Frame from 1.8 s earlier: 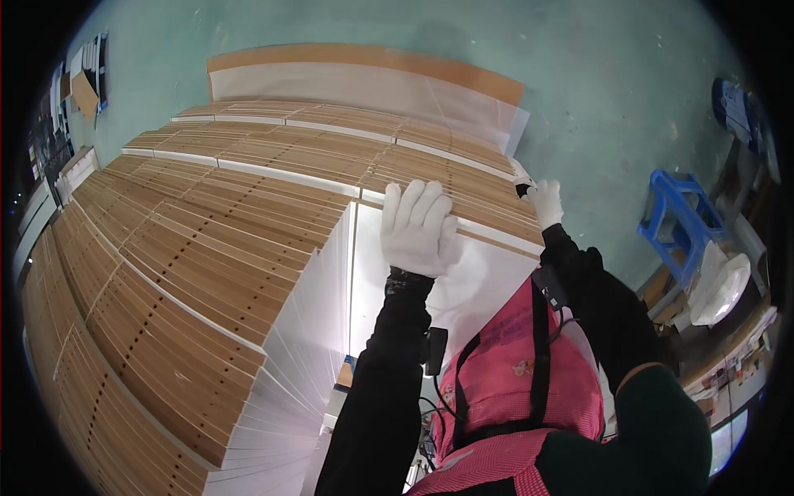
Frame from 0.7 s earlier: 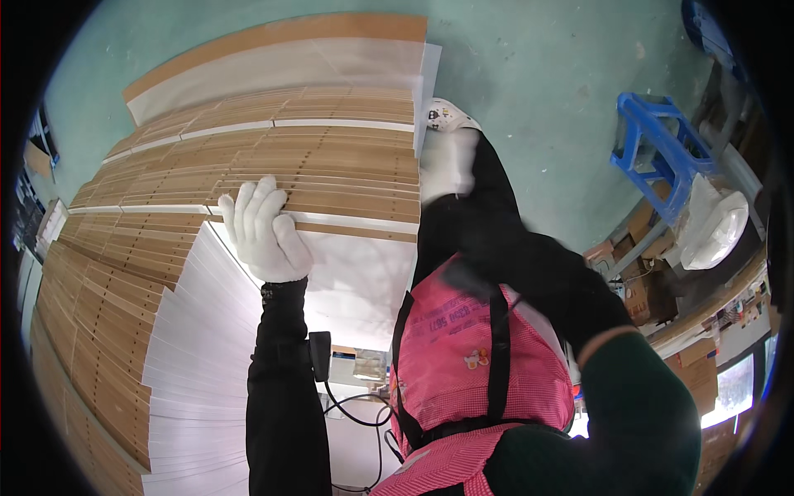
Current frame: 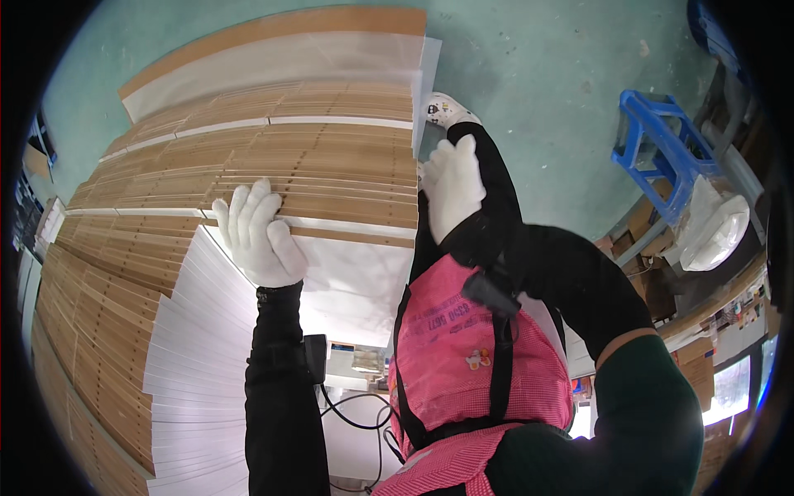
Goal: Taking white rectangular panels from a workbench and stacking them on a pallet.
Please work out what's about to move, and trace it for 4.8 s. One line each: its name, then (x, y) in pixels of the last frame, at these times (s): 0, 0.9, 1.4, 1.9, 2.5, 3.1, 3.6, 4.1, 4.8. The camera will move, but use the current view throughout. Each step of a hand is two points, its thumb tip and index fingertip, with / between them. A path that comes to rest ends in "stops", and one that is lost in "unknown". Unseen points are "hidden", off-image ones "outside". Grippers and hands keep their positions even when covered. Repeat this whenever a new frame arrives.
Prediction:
bunch of white rectangular panels: hidden hidden hidden (679, 361) (679, 361) (679, 361) (679, 361) (682, 350) (677, 342)
left hand: (273, 223)/(274, 204) (271, 225)/(274, 204) (261, 223)/(249, 200) (558, 447)/(591, 421) (611, 424)/(610, 420) (636, 419)/(631, 415) (685, 380)/(687, 373) (718, 334)/(723, 325) (702, 329)/(711, 319)
right hand: (435, 149)/(420, 152) (430, 115)/(409, 121) (592, 243)/(534, 198) (645, 454)/(661, 459) (644, 402)/(648, 400) (670, 402)/(670, 400) (587, 431)/(579, 432) (645, 376)/(641, 375) (644, 372)/(637, 366)

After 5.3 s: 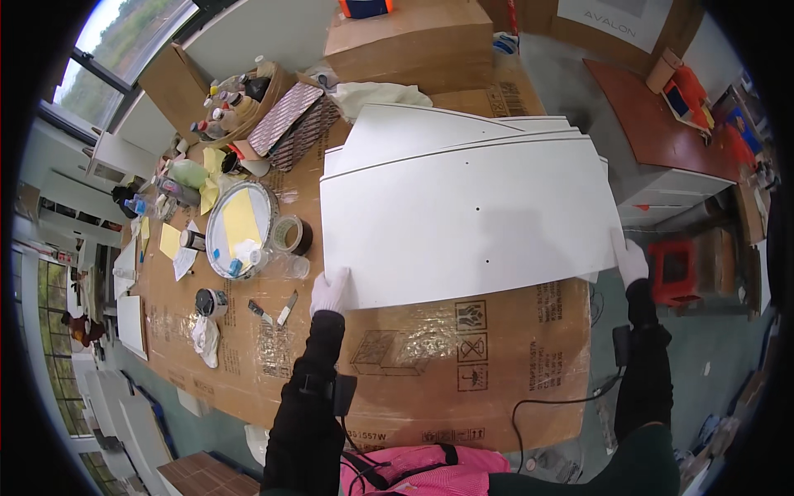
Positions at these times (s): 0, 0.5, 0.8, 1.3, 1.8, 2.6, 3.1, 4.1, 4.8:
bunch of white rectangular panels: (475, 213) (472, 182) (475, 182) (484, 210) (487, 283) (452, 367) (448, 391) (456, 362) (328, 494)
left hand: (348, 267)/(339, 268) (331, 192)/(318, 200) (322, 175)/(305, 177) (339, 232)/(331, 234) (345, 276)/(349, 281) (239, 383)/(240, 367) (245, 394)/(236, 384) (296, 393)/(308, 377) outside
right hand: (619, 232)/(624, 247) (603, 243)/(605, 255) (596, 245)/(596, 252) (620, 243)/(611, 246) (621, 293)/(617, 293) (648, 310)/(636, 286) (646, 339)/(627, 317) (607, 321)/(613, 322) (371, 441)/(373, 416)

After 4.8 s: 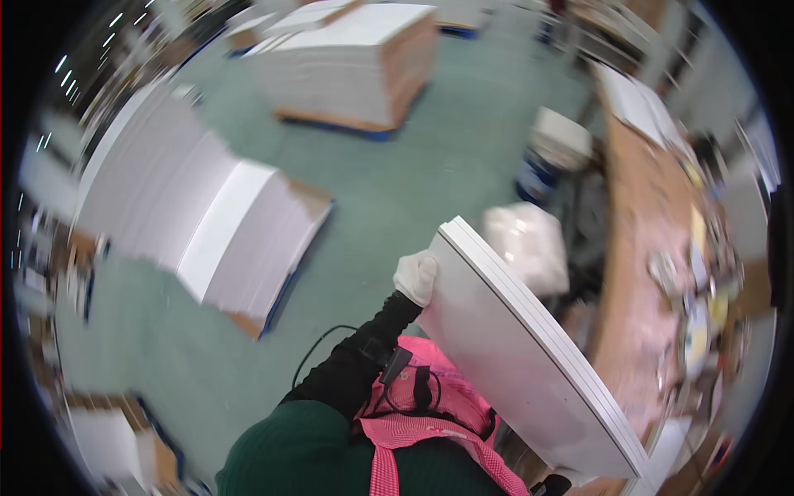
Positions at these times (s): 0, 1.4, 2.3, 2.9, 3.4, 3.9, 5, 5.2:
bunch of white rectangular panels: (527, 360) (242, 247) (240, 240) (238, 245) (250, 247) (246, 243) (241, 242) (238, 242)
left hand: (433, 261)/(438, 267) (186, 298)/(204, 317) (186, 291)/(197, 314) (191, 301)/(197, 323) (211, 323)/(227, 321) (200, 326)/(214, 331) (191, 303)/(205, 312) (190, 303)/(203, 309)
right hand: (597, 450)/(603, 448) (280, 167)/(297, 175) (274, 161)/(291, 168) (271, 161)/(286, 169) (316, 176)/(307, 199) (302, 158)/(311, 167) (276, 162)/(284, 165) (273, 161)/(282, 164)

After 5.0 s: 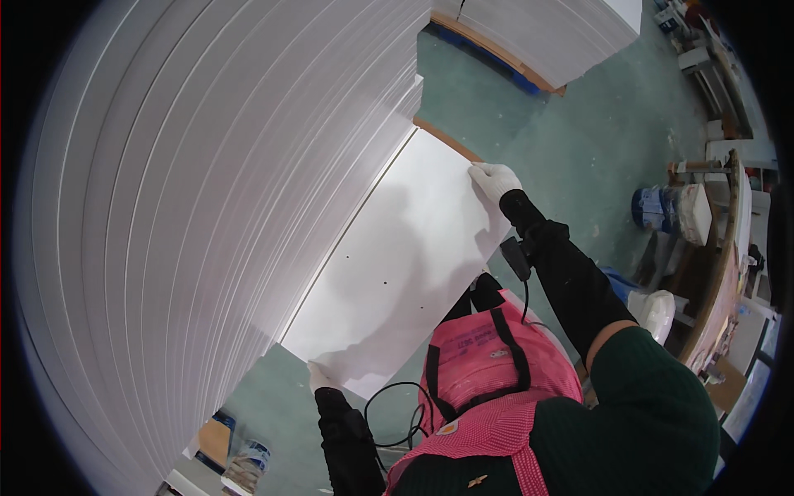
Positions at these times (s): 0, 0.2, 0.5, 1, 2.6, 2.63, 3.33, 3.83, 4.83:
bunch of white rectangular panels: (385, 280) (379, 281) (355, 286) (359, 255) hidden hidden hidden hidden hidden
left hand: (305, 360)/(320, 357) (303, 360)/(317, 355) (296, 362)/(302, 359) (292, 345)/(282, 344) (636, 472)/(641, 467) (632, 477)/(639, 471) (638, 460)/(649, 452) (650, 455)/(660, 447) (643, 462)/(652, 455)
right hand: (472, 169)/(474, 167) (469, 169)/(471, 165) (466, 184)/(472, 170) (536, 334)/(535, 334) outside outside outside outside outside

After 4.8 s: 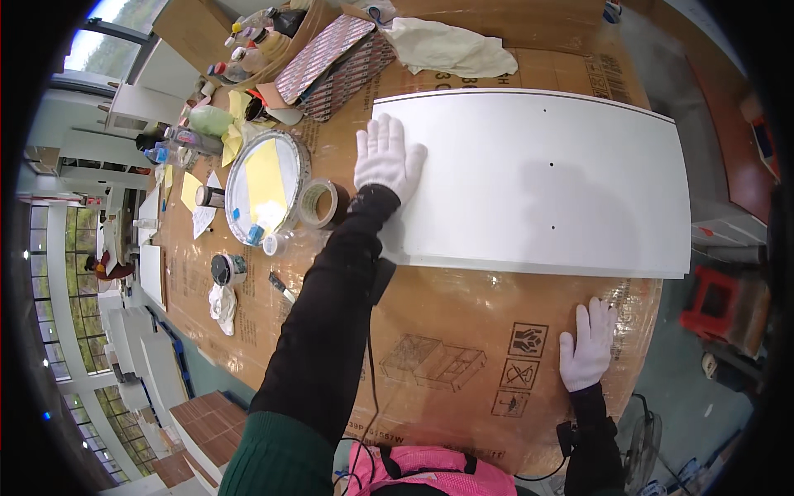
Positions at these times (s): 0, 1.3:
left hand: (422, 149)/(393, 119) (314, 141)/(309, 137)

